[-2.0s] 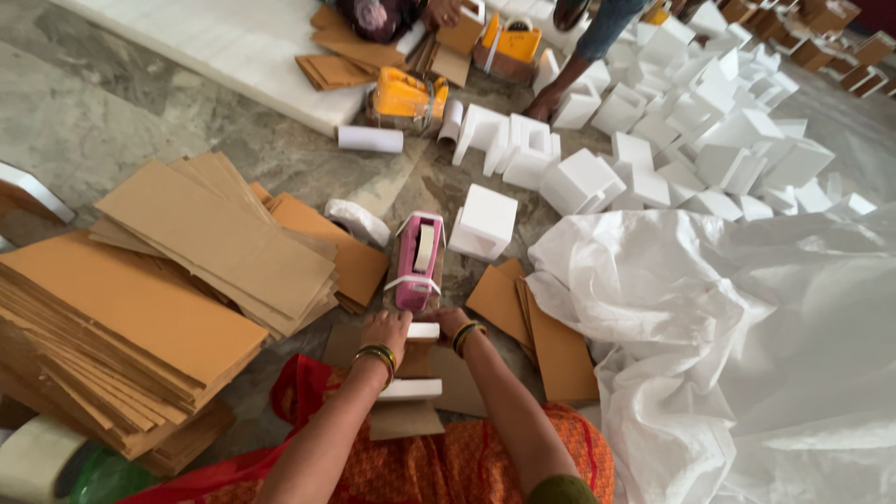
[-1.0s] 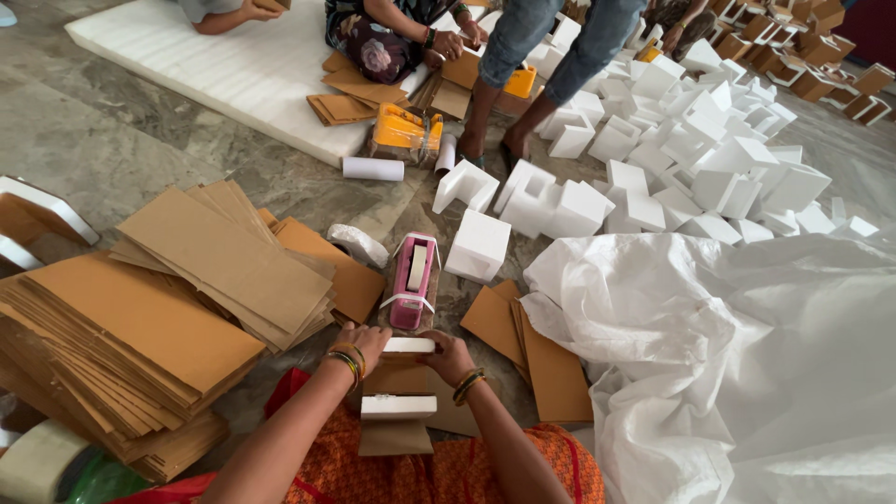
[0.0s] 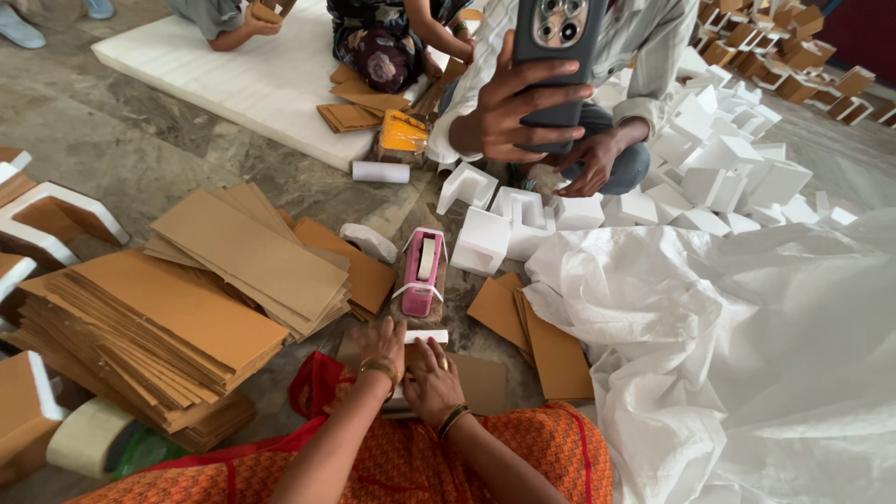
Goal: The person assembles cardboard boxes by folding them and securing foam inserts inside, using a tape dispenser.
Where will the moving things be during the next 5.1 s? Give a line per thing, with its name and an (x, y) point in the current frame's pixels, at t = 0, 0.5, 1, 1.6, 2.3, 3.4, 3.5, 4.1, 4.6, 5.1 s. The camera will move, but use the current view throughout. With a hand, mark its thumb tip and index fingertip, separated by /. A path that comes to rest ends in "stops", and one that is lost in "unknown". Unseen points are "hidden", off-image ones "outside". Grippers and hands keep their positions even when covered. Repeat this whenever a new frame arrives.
cardboard-wrapped U-shaped foam insert: (421, 356) (413, 353) (412, 352) (414, 351) (413, 349) (410, 371) (411, 369) stops
left hand: (398, 357)/(400, 324) (425, 380)/(415, 367) (426, 380)/(413, 371) (426, 380)/(414, 371) (426, 376)/(414, 363) (415, 330)/(403, 316) (419, 295)/(403, 297) (409, 314)/(410, 316) (402, 345)/(386, 316) (407, 352)/(394, 318)
right hand: (408, 384)/(412, 372) (403, 386)/(403, 361) (406, 385)/(406, 365) (407, 387)/(408, 366) (408, 384)/(407, 365) (416, 351)/(419, 330) stops

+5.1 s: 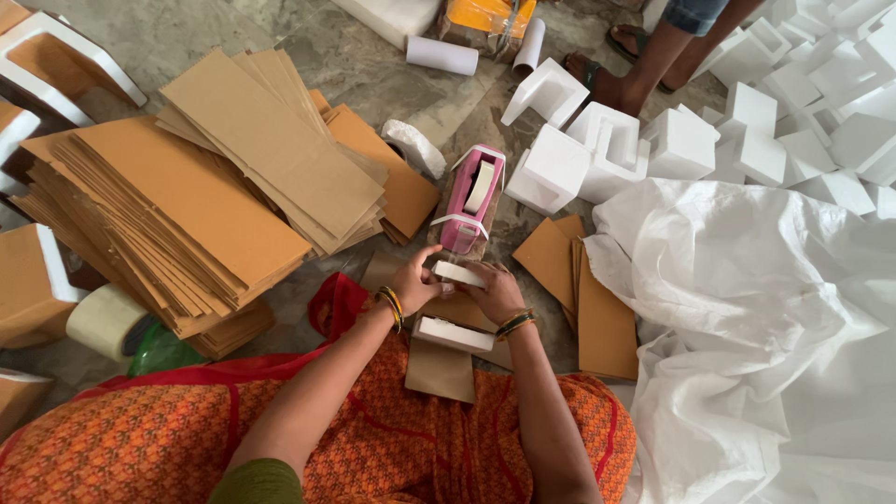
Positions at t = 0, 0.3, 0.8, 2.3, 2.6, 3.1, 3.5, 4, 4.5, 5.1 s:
cardboard-wrapped U-shaped foam insert: (456, 307) (458, 307) (456, 306) (459, 305) (459, 306) (459, 304) (459, 305) (450, 306) (446, 283) (458, 326)
left hand: (448, 287)/(439, 247) (443, 299)/(440, 264) (433, 260)/(426, 288) (453, 285)/(441, 292) (449, 290)/(426, 276) (458, 240)/(455, 245) (443, 257)/(438, 256) (436, 250)/(432, 257) (427, 271)/(425, 233) (467, 308)/(469, 254)
right hand: (465, 287)/(465, 263) (467, 290)/(465, 263) (466, 289)/(465, 266) (476, 288)/(469, 259) (471, 289)/(470, 263) (469, 288)/(469, 262) (465, 288)/(467, 261) (471, 286)/(470, 260) (476, 272)/(484, 249) (476, 300)/(476, 254)

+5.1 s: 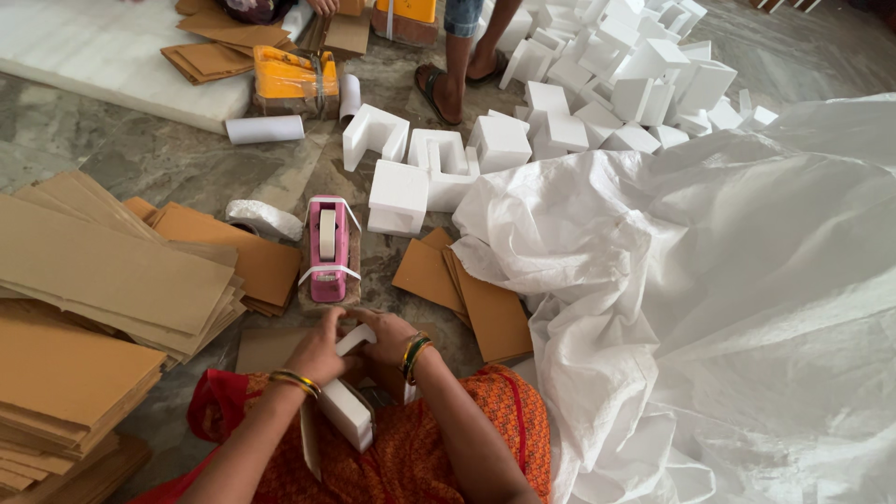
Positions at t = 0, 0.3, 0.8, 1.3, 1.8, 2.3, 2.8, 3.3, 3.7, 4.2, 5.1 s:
cardboard-wrapped U-shaped foam insert: (353, 381) (349, 372) (348, 344) (352, 388) (362, 354) (355, 363) (342, 354) (344, 351) (347, 350) stops
left hand: (358, 360)/(343, 307) (341, 343)/(309, 323) (356, 362)/(319, 298) (338, 358)/(351, 328) (336, 355)/(312, 284) (341, 325)/(340, 321) (322, 273)/(309, 274) (339, 296)/(339, 296) (335, 342)/(305, 308) (336, 334)/(311, 290) (343, 301)/(332, 303)
right hand: (361, 349)/(346, 305) (370, 336)/(363, 317) (370, 321)/(373, 319) (350, 352)/(343, 310) (368, 333)/(362, 313) (360, 344)/(357, 333) (354, 332)/(352, 307) (356, 328)/(353, 306) (359, 325)/(358, 306) stops

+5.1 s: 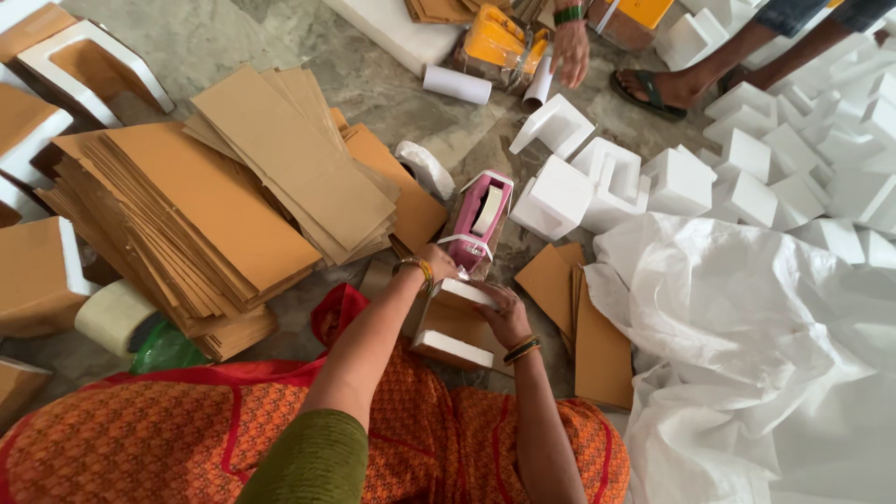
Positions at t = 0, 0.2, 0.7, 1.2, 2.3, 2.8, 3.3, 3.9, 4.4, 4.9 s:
cardboard-wrapped U-shaped foam insert: (456, 323) (458, 324) (434, 313) (444, 311) (451, 321) (452, 325) (446, 322) (463, 312) (467, 314) (454, 302)
left hand: (462, 269)/(451, 266) (457, 275)/(450, 272) (441, 270)/(435, 238) (432, 311)/(450, 270) (464, 307)/(460, 277) (451, 295)/(461, 282) (452, 309)/(445, 279) (470, 258)/(460, 249) (488, 243)/(475, 244) (461, 305)/(456, 320)
right hand: (479, 306)/(480, 282) (471, 307)/(474, 283) (445, 293)/(449, 270) (492, 238)/(492, 244) (466, 313)/(469, 317) (478, 284)/(473, 283) (483, 299)/(482, 300) (478, 311)/(496, 293) (472, 307)/(491, 288) (482, 305)/(492, 284)

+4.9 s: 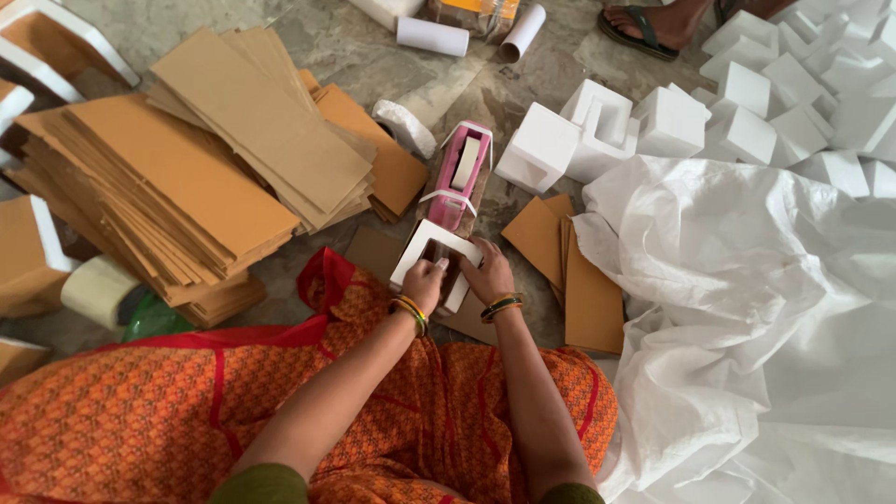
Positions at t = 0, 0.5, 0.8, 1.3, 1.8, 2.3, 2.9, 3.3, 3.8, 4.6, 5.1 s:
cardboard-wrapped U-shaped foam insert: (437, 260) (437, 263) (439, 263) (441, 265) (434, 279) (430, 281) (430, 298) (479, 295) hidden hidden hidden
left hand: (445, 263)/(441, 278) (446, 264)/(445, 278) (447, 258)/(449, 274) (454, 296)/(444, 302) (438, 230)/(430, 224) (450, 247)/(442, 245) (440, 264)/(425, 242) (424, 275)/(417, 266) (410, 282)/(413, 275) (394, 298)/(391, 298) (398, 293)/(395, 296)
right hand: (463, 260)/(474, 239) (465, 263)/(471, 240) (466, 264)/(471, 240) (458, 262)/(474, 241) (460, 273)/(463, 245) (456, 274)/(459, 248) (456, 290)/(458, 263) (530, 303)/(533, 274) (784, 475)/(788, 460) (506, 278)/(515, 290) (533, 212)/(535, 189)

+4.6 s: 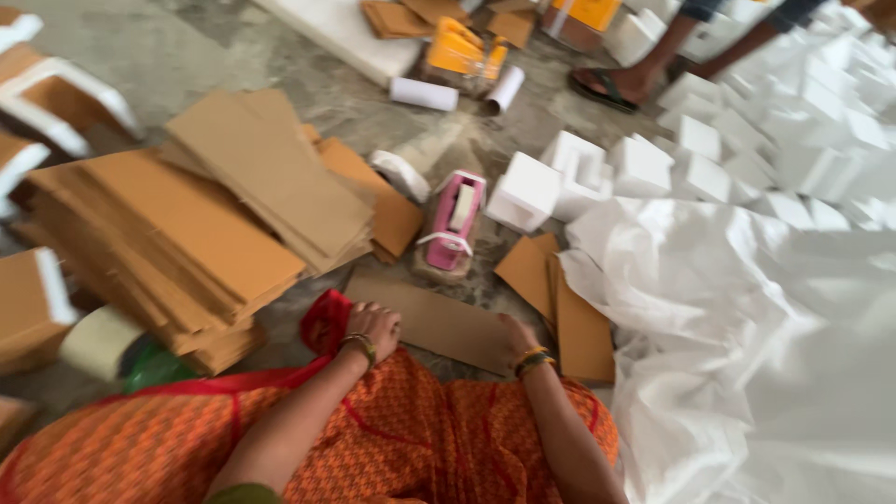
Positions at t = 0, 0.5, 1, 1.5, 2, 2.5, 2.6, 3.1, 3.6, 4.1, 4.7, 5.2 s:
white U-shaped foam insert: (524, 192) (524, 192) (546, 176) (458, 353) (491, 342) (461, 341) (460, 341) (464, 340) (444, 327) (439, 318) stops
orange cardboard sheet: (584, 330) (584, 330) (584, 330) (584, 330) (584, 330) (584, 330) (584, 330) (584, 330) (584, 330) (584, 330) (584, 324) (504, 305)
left hand: (398, 332)/(396, 332) (403, 327)/(399, 330) (399, 323)/(396, 330) (402, 319)/(399, 310) (377, 295)/(375, 283) (370, 295)/(363, 308) (370, 298)/(362, 308) (369, 288)/(349, 268) (404, 309)/(399, 299) (424, 320)/(400, 287) stops
right hand: (503, 313)/(511, 324) (529, 249)/(531, 228) (545, 234)/(561, 199) (501, 354)/(543, 310) (516, 335)/(538, 308) (485, 332)/(500, 307) (484, 332)/(500, 304) (488, 331)/(504, 304) (473, 319)/(493, 289) (463, 301)/(481, 280) (552, 339)/(614, 308) (516, 388)/(521, 307)

